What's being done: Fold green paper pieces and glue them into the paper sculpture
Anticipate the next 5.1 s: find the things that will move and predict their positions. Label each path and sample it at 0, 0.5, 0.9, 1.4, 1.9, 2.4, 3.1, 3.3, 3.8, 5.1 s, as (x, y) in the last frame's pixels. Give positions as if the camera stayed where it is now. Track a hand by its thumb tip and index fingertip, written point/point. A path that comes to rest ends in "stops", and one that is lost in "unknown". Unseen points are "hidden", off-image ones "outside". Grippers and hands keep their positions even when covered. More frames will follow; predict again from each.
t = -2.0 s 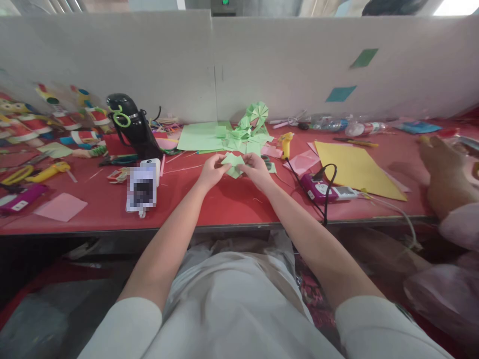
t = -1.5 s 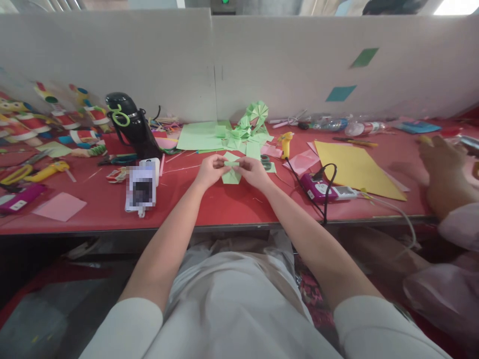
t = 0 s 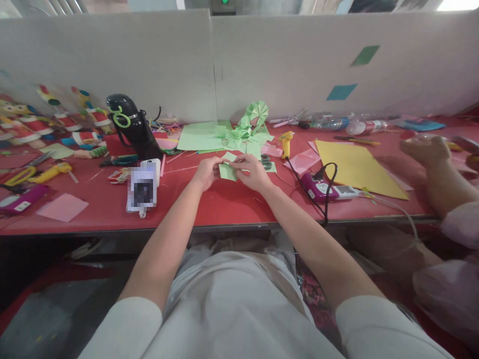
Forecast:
left hand: (226, 159)/(229, 161) (231, 164)/(230, 159) (230, 165)/(230, 161) (232, 164)/(231, 165) (233, 164)/(232, 166) (232, 164)/(231, 166) (230, 166)/(229, 169) (229, 166)/(228, 170) (231, 166)/(229, 170) (235, 165)/(233, 171)

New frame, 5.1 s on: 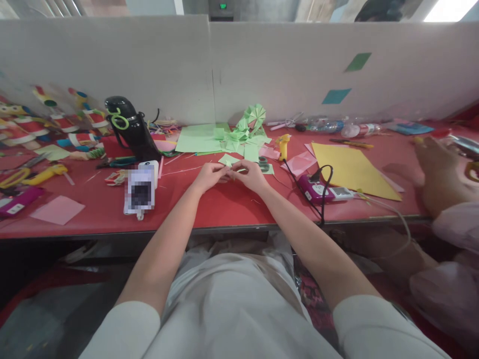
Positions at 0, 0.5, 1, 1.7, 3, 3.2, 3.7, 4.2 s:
small folded green paper piece: (228, 175) (230, 169) (234, 168) (233, 167) (233, 178) (233, 178) stops
left hand: (233, 167)/(231, 173) (229, 170)/(227, 179) (239, 179)/(234, 155) (239, 177)/(233, 163) (232, 173)/(229, 175) (232, 175)/(228, 176) stops
right hand: (228, 172)/(232, 171) (231, 172)/(232, 165) (240, 164)/(237, 161) (236, 165)/(240, 161) (231, 169)/(230, 173) stops

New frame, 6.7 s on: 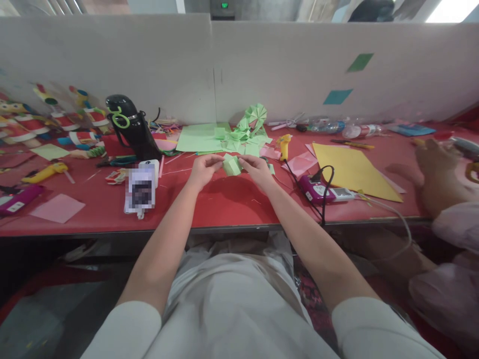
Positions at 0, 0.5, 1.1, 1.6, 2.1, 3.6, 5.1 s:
small folded green paper piece: (232, 167) (237, 175) (236, 179) (237, 177) (238, 176) (237, 178) (240, 173)
left hand: (226, 163)/(225, 160) (233, 171)/(231, 168) (235, 172)/(232, 171) (234, 171)/(233, 172) (233, 169)/(232, 171) (234, 174)/(232, 175) (231, 170)/(233, 170)
right hand: (238, 159)/(234, 159) (237, 172)/(234, 170) (237, 175)/(236, 172) (239, 174)/(235, 172) (235, 173)/(235, 171) (235, 165)/(234, 170) (240, 161)/(239, 168)

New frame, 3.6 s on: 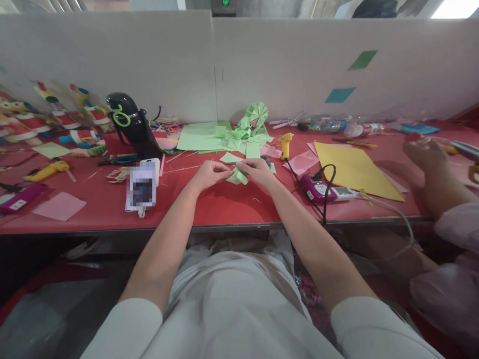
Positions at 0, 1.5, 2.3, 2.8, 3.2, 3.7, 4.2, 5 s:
small folded green paper piece: (238, 177) (241, 172) (232, 164) (233, 169) (233, 170) (235, 160) (231, 164) (231, 166)
left hand: (235, 173)/(233, 174) (233, 169)/(234, 168) (228, 163)/(226, 163) (230, 168)/(223, 160) (230, 168)/(228, 168) (233, 165)/(230, 165) (230, 167)/(227, 159) (229, 167)/(232, 160)
right hand: (236, 164)/(235, 168) (241, 159)/(240, 166) (237, 161)/(240, 158) (235, 164)/(239, 165) (234, 165)/(238, 159) (239, 159)/(238, 164) (234, 167)/(241, 159) (235, 166)/(234, 166)

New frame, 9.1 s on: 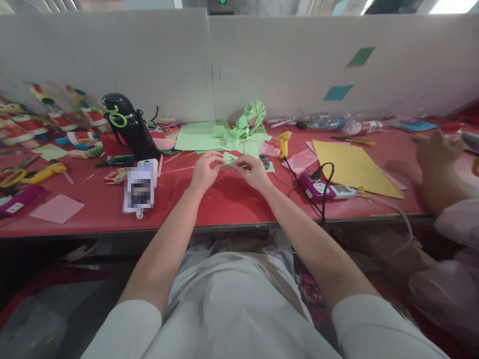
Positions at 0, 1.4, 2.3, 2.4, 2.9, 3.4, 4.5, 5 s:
small folded green paper piece: (228, 166) (230, 167) (232, 178) (232, 179) (234, 180) (235, 185) (231, 172) (230, 173)
left hand: (225, 163)/(225, 165) (228, 165)/(227, 164) (228, 168)/(228, 174) (228, 170)/(227, 174) (230, 175)/(227, 179) (230, 180)/(228, 183) (229, 169)/(227, 167) (231, 167)/(228, 166)
right hand: (231, 165)/(234, 167) (231, 167)/(234, 168) (233, 169)/(230, 168) (233, 170)/(230, 169) (232, 171)/(230, 172) (231, 173)/(232, 178) (236, 160)/(231, 165) (231, 165)/(231, 168)

